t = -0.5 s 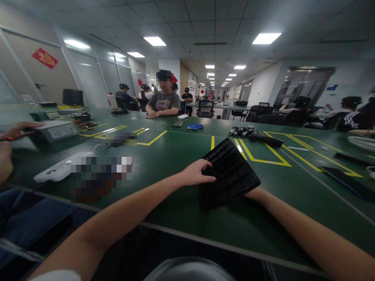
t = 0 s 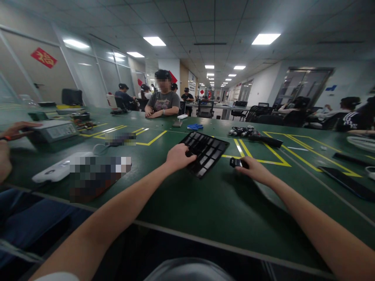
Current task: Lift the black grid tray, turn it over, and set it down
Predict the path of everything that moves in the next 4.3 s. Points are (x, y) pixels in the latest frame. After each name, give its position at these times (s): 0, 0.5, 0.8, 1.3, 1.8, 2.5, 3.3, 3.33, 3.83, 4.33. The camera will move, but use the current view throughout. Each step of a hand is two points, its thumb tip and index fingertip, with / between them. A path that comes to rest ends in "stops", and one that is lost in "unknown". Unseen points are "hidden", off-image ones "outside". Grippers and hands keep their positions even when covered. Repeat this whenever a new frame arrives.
black grid tray: (203, 153) (169, 152) (166, 151) (166, 151) (166, 151) (166, 151) (166, 151) (166, 151) (169, 152) (196, 144)
small glossy black bracket: (238, 163) (257, 165) (263, 169) (263, 169) (263, 169) (263, 169) (255, 165) (256, 165) (255, 166) (236, 165)
left hand: (196, 156)/(189, 156) (168, 145)/(162, 147) (190, 160)/(201, 153) (227, 196)/(229, 184) (236, 218)/(230, 213) (230, 196)/(237, 189) (190, 156)/(192, 158) (186, 151)/(189, 153) (171, 152)/(159, 151) (189, 148)/(183, 154)
right hand: (236, 168)/(237, 163) (251, 166)/(259, 163) (242, 164)/(244, 155) (222, 168)/(218, 163) (214, 178)/(218, 192) (229, 162)/(225, 166) (250, 163)/(252, 162) (250, 163)/(252, 162) (250, 164)/(255, 160) (234, 170)/(234, 163)

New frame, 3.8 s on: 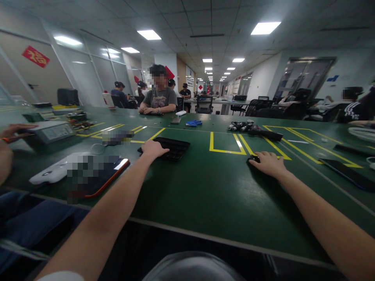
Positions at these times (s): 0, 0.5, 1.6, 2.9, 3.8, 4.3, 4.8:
black grid tray: (167, 149) (194, 139) (222, 168) (222, 169) (222, 170) (224, 170) (178, 142)
small glossy black bracket: (255, 160) (236, 160) hidden hidden hidden hidden (255, 151)
left hand: (170, 149)/(158, 149) (187, 144)/(181, 151) (205, 160)/(204, 156) (211, 165)/(207, 167) (201, 155)/(200, 155) (211, 176)/(210, 166) (177, 145)/(168, 145)
right hand: (250, 159)/(255, 154) (234, 165)/(234, 158) (220, 178)/(214, 169) unknown

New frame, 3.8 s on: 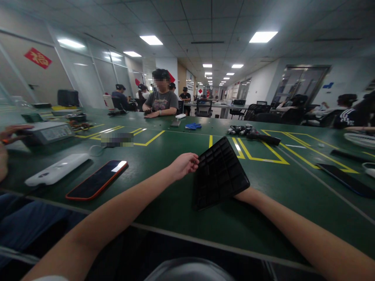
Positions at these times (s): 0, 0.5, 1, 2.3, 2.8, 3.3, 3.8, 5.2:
black grid tray: (221, 174) (222, 174) (178, 145) (163, 152) (163, 152) (163, 152) (163, 152) (167, 152)
small glossy black bracket: hidden hidden (254, 156) (260, 166) (260, 166) (260, 166) (260, 166) (254, 163)
left hand: (200, 158)/(199, 159) (210, 180)/(209, 170) (176, 148)/(167, 148) (225, 206)/(228, 195) (231, 235)/(237, 219) (235, 237)/(224, 228) (196, 173)/(199, 163) (169, 152)/(160, 153)
right hand: (219, 182)/(212, 172) (219, 185)/(211, 177) (250, 159)/(254, 153) (215, 181)/(209, 170) (208, 198)/(203, 200) (204, 189)/(199, 191) (251, 155)/(252, 148) (251, 165)/(254, 161)

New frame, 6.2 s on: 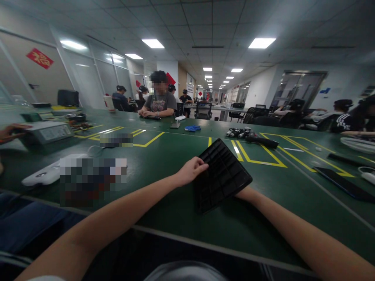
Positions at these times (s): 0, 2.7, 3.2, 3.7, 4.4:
black grid tray: (221, 176) (221, 175) (202, 153) (163, 154) (164, 155)
small glossy black bracket: hidden hidden (223, 166) (246, 165) (250, 169)
left hand: (207, 165)/(203, 164) (209, 185)/(207, 169) (195, 158)/(188, 153) (167, 152)/(158, 154) (202, 172)/(205, 169)

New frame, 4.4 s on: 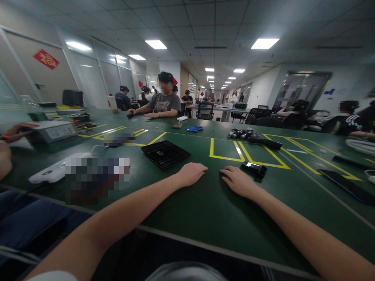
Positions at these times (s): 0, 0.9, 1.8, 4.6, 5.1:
black grid tray: (166, 154) (166, 154) (166, 154) (223, 176) (224, 176)
small glossy black bracket: (254, 170) (254, 170) (246, 166) hidden hidden
left hand: (205, 173)/(208, 170) (224, 213)/(231, 206) (171, 140)/(173, 144) (209, 172)/(205, 175) (207, 169)/(203, 167)
right hand: (223, 177)/(220, 172) (209, 196)/(200, 187) (245, 167)/(246, 163) unknown

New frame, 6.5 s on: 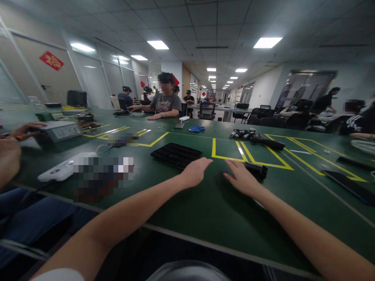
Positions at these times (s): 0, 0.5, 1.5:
small glossy black bracket: (256, 171) (256, 171) (247, 168)
left hand: (201, 167)/(210, 161) (232, 216)/(242, 199) (180, 145)/(185, 149)
right hand: (226, 174)/(226, 162) (213, 212)/(201, 201) (247, 166)/(249, 165)

